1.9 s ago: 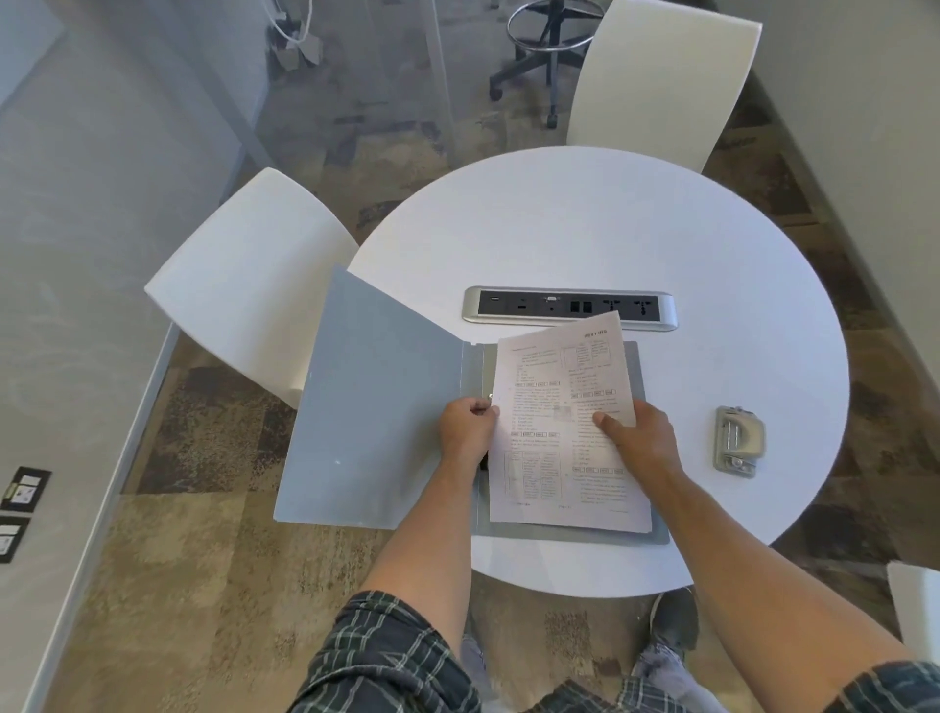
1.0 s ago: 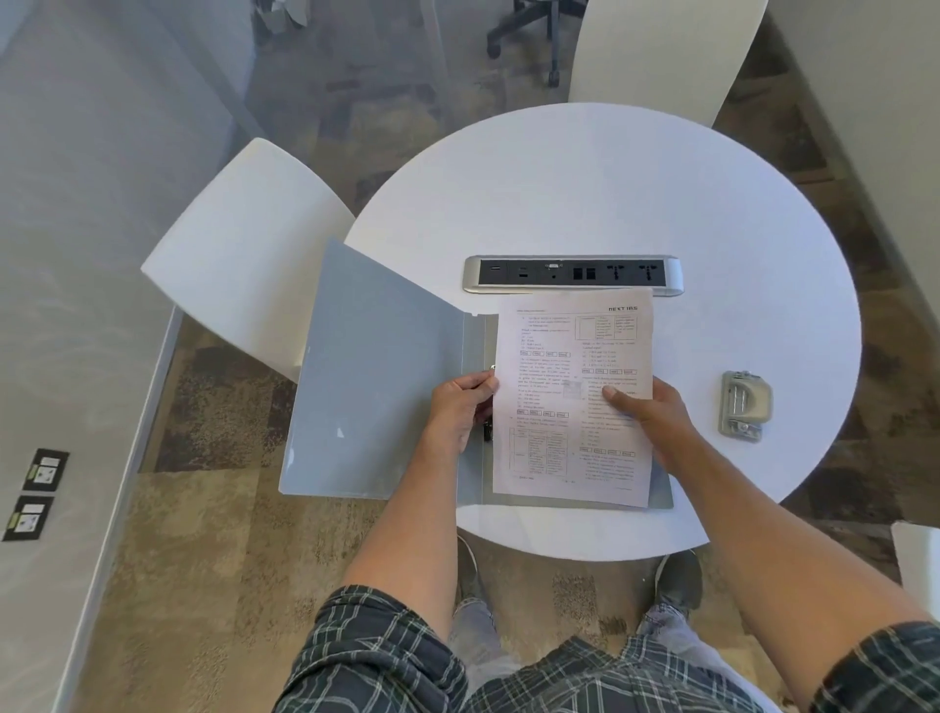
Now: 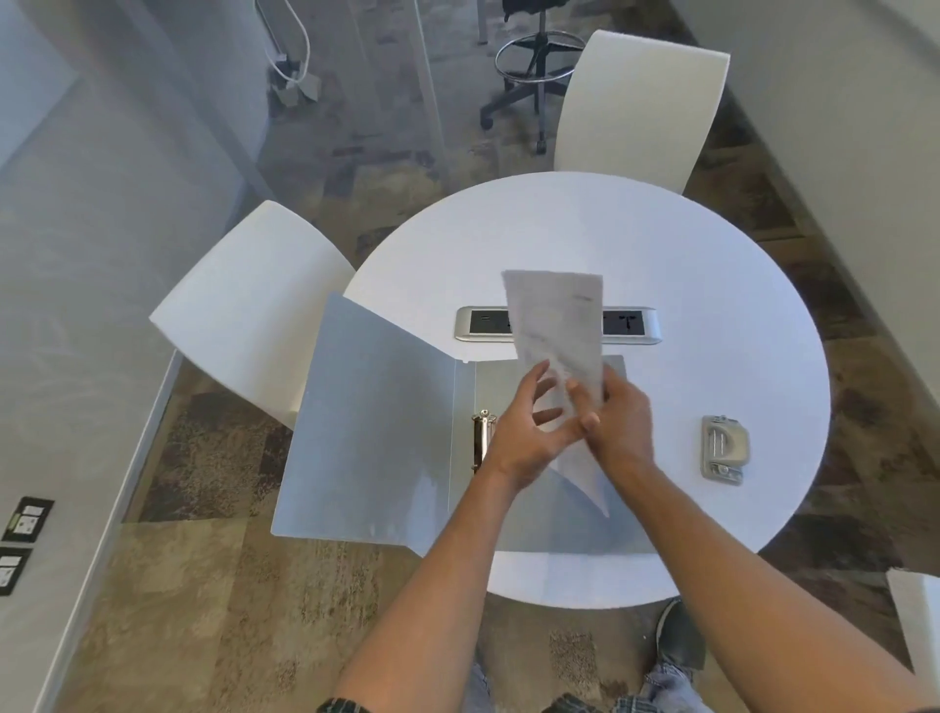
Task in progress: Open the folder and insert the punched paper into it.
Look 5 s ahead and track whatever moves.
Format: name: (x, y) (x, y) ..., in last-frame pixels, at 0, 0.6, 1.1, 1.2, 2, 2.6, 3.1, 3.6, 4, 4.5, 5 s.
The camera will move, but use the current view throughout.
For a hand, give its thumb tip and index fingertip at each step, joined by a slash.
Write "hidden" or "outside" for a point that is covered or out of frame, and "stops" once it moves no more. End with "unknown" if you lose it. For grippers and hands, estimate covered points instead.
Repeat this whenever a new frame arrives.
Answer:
punched printed paper sheets: (558, 375) (514, 383) (539, 402) (552, 371) (593, 452) (547, 425) (522, 429) (448, 424) (433, 426) (447, 423) (463, 431)
left hand: (596, 417)/(551, 365) (490, 404)/(484, 385) (517, 406)/(507, 385) (528, 399)/(519, 377) (518, 426)/(533, 421) (518, 442)/(509, 432) (491, 436)/(484, 427) (410, 418)/(408, 414) (395, 410)/(394, 412) (412, 404)/(414, 404) (434, 411)/(432, 412)
right hand: (576, 379)/(570, 371) (610, 389)/(621, 362) (610, 417)/(609, 397) (612, 419)/(613, 389) (643, 419)/(642, 429) (641, 424)/(620, 428) (592, 441)/(595, 444) (510, 437)/(509, 427) (484, 452)/(483, 433) (506, 429)/(505, 420) (502, 426)/(498, 421)

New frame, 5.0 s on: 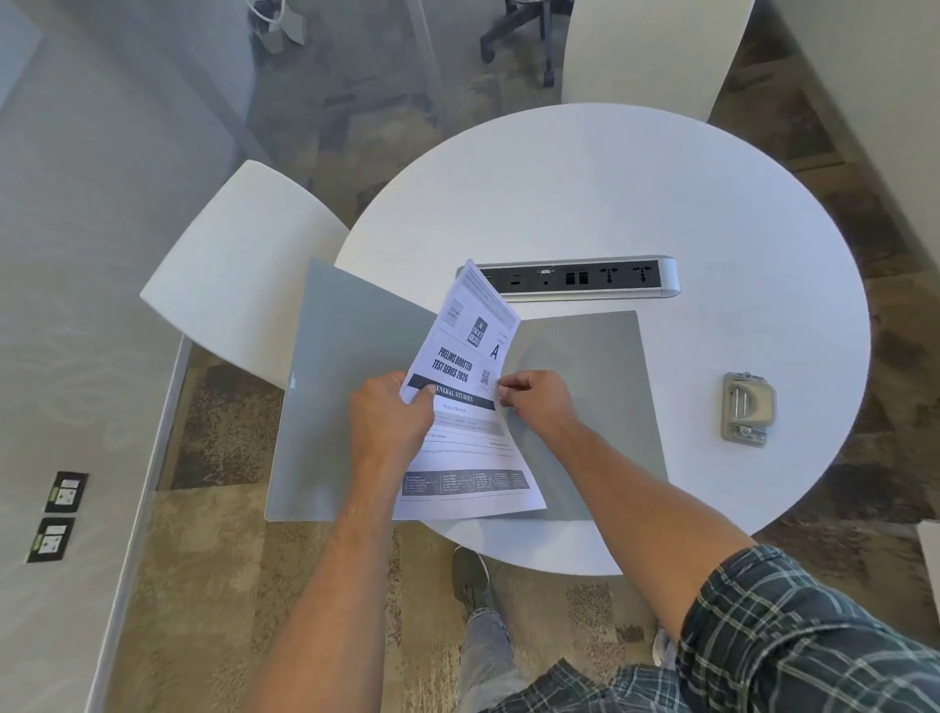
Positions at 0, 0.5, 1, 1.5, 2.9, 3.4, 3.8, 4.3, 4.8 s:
punched printed paper sheets: (463, 401) (460, 397) (461, 396) (473, 395) (584, 414) (577, 421) (570, 421) (579, 429) (578, 420)
left hand: (428, 384)/(427, 385) (426, 380)/(428, 391) (425, 376)/(427, 390) (437, 377)/(441, 377) (663, 439)/(621, 401) (488, 442)/(477, 439) (494, 446)/(486, 438) (502, 447)/(501, 439) (494, 440)/(496, 435)
right hand: (506, 393)/(502, 387) (504, 391)/(500, 387) (502, 393)/(499, 388) (506, 389)/(499, 389) (618, 408)/(595, 399) (616, 432)/(602, 412) (615, 441)/(608, 424) (623, 454)/(616, 434) (622, 443)/(617, 425)

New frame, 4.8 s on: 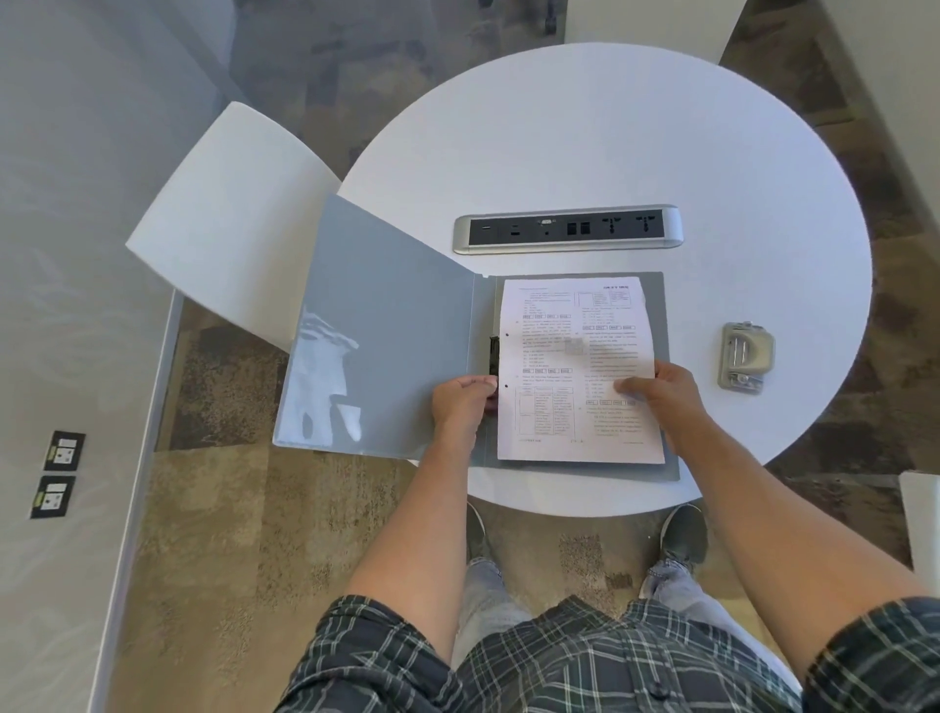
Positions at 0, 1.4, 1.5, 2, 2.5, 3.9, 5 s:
left hand: (493, 389)/(495, 384) (503, 397)/(499, 392) (503, 399)/(501, 394) (505, 401)/(500, 404) (501, 352)/(504, 356) (509, 336)/(493, 340) (513, 375)/(492, 338)
right hand: (621, 390)/(616, 372) (618, 392)/(618, 375) (618, 388)/(618, 373) (616, 375)/(620, 374) (618, 370)/(619, 372) (618, 366)/(621, 372) (521, 379)/(515, 344)

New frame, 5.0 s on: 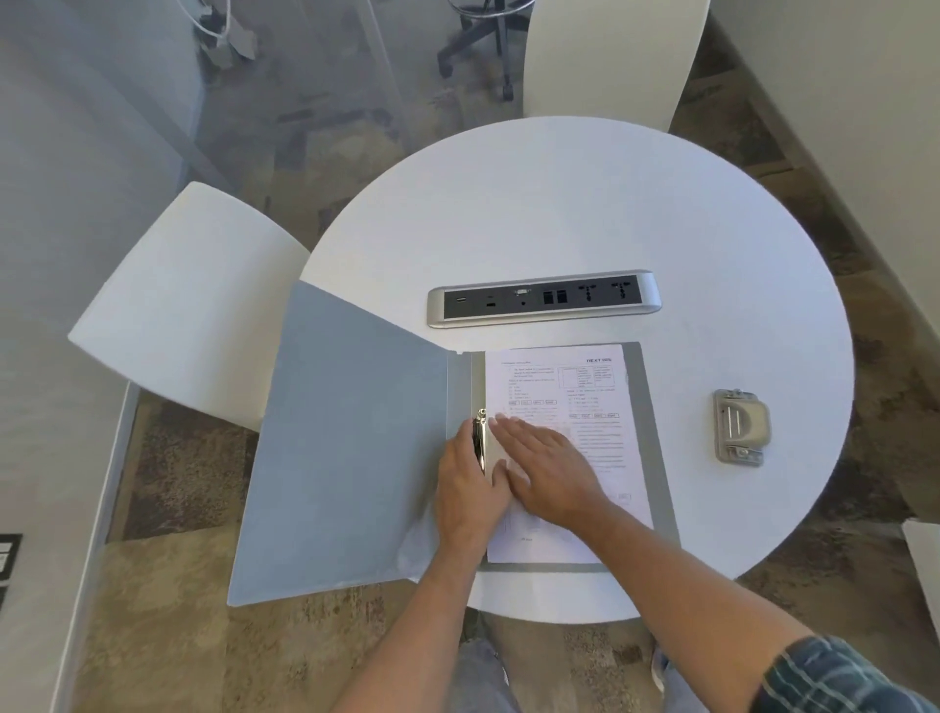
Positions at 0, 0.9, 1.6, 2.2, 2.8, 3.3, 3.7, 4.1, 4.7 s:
left hand: (500, 463)/(475, 421) (502, 478)/(461, 417) (510, 494)/(464, 419) (499, 487)/(475, 418) (483, 455)/(470, 456) (477, 448)/(469, 445) (471, 454)/(470, 458) (481, 467)/(469, 449) (486, 448)/(492, 449)
right hand: (509, 465)/(500, 425) (501, 475)/(503, 415) (504, 476)/(495, 415) (504, 477)/(492, 415) (503, 488)/(493, 427) (500, 488)/(488, 441) (502, 495)/(487, 441) (501, 498)/(487, 437) (500, 503)/(509, 408)

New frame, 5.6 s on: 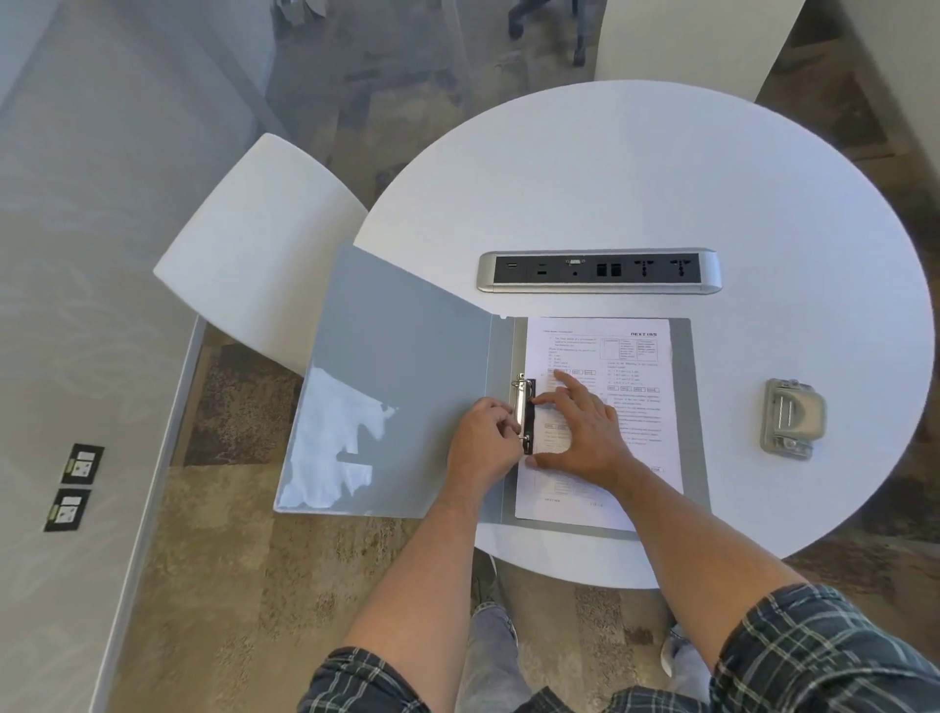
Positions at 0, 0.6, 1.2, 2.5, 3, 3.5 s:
grey ring binder folder: (499, 412) (505, 399) (511, 410) (601, 452) (632, 436) (630, 437)
left hand: (506, 432)/(519, 435) (521, 427)/(509, 438) (539, 433)/(526, 433) (674, 367)/(586, 330) (591, 488)/(593, 405) (600, 480)/(587, 413)
right hand: (526, 464)/(536, 401) (523, 442)/(551, 380) (536, 451)/(548, 384) (659, 390)/(624, 395) (711, 415)/(733, 381) (670, 458)/(680, 397)

